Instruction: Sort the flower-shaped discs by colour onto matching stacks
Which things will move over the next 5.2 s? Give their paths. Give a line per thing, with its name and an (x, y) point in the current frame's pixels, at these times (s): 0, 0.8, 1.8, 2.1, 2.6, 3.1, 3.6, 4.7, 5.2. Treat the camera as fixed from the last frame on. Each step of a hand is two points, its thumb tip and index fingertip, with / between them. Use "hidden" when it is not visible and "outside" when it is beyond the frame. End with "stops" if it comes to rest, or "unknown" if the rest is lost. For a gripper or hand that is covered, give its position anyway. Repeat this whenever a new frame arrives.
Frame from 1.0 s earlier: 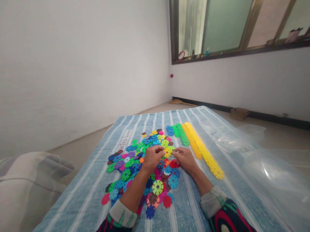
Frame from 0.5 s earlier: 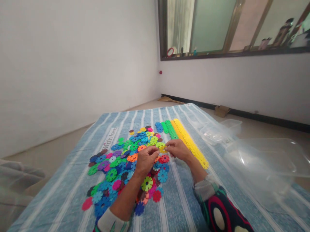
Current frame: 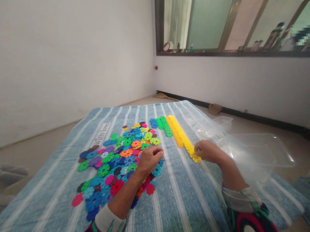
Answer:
left hand: (163, 153)/(163, 155) (186, 164)/(188, 165) (190, 159)/(194, 160) (190, 160)/(194, 162) (169, 159)/(172, 162) (160, 163)/(163, 166) (161, 164)/(163, 167) (164, 164)/(166, 168) (168, 167)/(170, 171)
right hand: (199, 154)/(196, 156) (198, 164)/(198, 156) (197, 162)/(197, 157) (197, 161)/(197, 153) (172, 154)/(172, 157) (160, 156)/(158, 158) stops

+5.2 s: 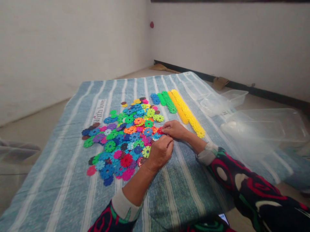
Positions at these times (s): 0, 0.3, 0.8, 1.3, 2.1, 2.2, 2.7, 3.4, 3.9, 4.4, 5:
lime green flower-shaped disc: (151, 113) (151, 113) (151, 113) (151, 113) (151, 113) (151, 113) (151, 113) (151, 113) (151, 113) (151, 113) (156, 119)
left hand: (172, 142)/(174, 145) (172, 142)/(174, 145) (173, 142)/(175, 144) (173, 142)/(175, 144) (174, 142)/(175, 145) (174, 142)/(175, 145) (173, 142)/(174, 145) (157, 133)/(156, 136) (153, 121)/(154, 121) (152, 124)/(151, 126) (156, 119)/(156, 116)

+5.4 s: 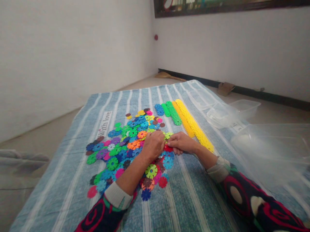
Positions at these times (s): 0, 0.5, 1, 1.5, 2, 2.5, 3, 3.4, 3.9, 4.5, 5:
yellow flower-shaped disc: hidden hidden hidden hidden hidden (151, 119) (167, 128) (183, 144) (208, 150) (210, 153) (210, 153)
left hand: (164, 141)/(164, 140) (152, 127)/(152, 128) (155, 129)/(159, 128) (149, 124)/(149, 121) (148, 125)/(149, 123) (149, 118)/(150, 119) (165, 128)/(166, 128) (181, 144)/(182, 144) (178, 151)/(179, 154) (176, 152)/(179, 155) (151, 136)/(153, 140)
right hand: (167, 145)/(170, 148) (167, 145)/(170, 148) (167, 145)/(169, 148) (166, 145)/(169, 148) (167, 145)/(169, 148) (167, 145)/(170, 148) (169, 143)/(173, 147) (184, 143)/(184, 144) (215, 149)/(211, 151) (199, 144)/(197, 144) (164, 154)/(164, 158)

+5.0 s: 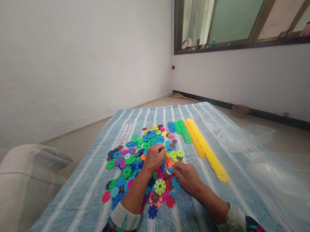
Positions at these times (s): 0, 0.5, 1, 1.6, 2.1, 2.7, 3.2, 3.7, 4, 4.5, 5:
yellow flower-shaped disc: (164, 133) hidden hidden (161, 135) (172, 148) (196, 162) (226, 174) (229, 184) (229, 184) (227, 182) (225, 176)
left hand: (164, 149)/(166, 154) (164, 134)/(164, 133) (165, 135)/(163, 131) (160, 137)/(161, 139) (170, 149)/(171, 143) (190, 163)/(193, 164) (219, 172)/(219, 175) (208, 158)/(209, 162) (170, 156)/(171, 159) (153, 172)/(154, 171) (154, 175)/(156, 176)
right hand: (175, 170)/(175, 174) (174, 168)/(173, 173) (173, 168)/(173, 172) (174, 168)/(173, 173) (172, 171)/(173, 177) (153, 220)/(161, 213) (156, 220)/(151, 213) (154, 215)/(156, 210) (168, 192)/(172, 191) (226, 188)/(228, 180) (224, 180)/(226, 176)

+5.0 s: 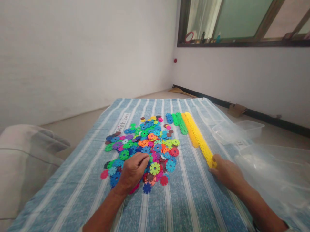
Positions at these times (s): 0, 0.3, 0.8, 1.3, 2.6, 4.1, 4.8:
left hand: (148, 158)/(150, 159) (150, 162)/(152, 159) (156, 181)/(161, 169) (176, 186)/(181, 174) (172, 179)/(177, 175) (156, 170)/(159, 161) (149, 156)/(153, 149)
right hand: (212, 167)/(214, 164) (202, 165)/(203, 161) (196, 165)/(199, 152) (198, 161)/(202, 146) (199, 157)/(203, 145) (160, 166)/(166, 146) (151, 155)/(155, 140)

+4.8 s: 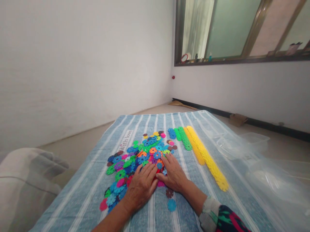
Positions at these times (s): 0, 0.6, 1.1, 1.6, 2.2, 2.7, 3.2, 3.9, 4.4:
left hand: (156, 177)/(159, 168) (165, 141)/(168, 135) (172, 137)/(174, 133) (172, 136)/(173, 133) (172, 134)/(173, 131) (172, 133)/(173, 129) (177, 137)/(176, 132) (178, 138)/(178, 136) (177, 137)/(177, 135)
right hand: (157, 175)/(160, 158) (165, 164)/(163, 160) (167, 164)/(164, 163) (167, 165)/(163, 165) stops

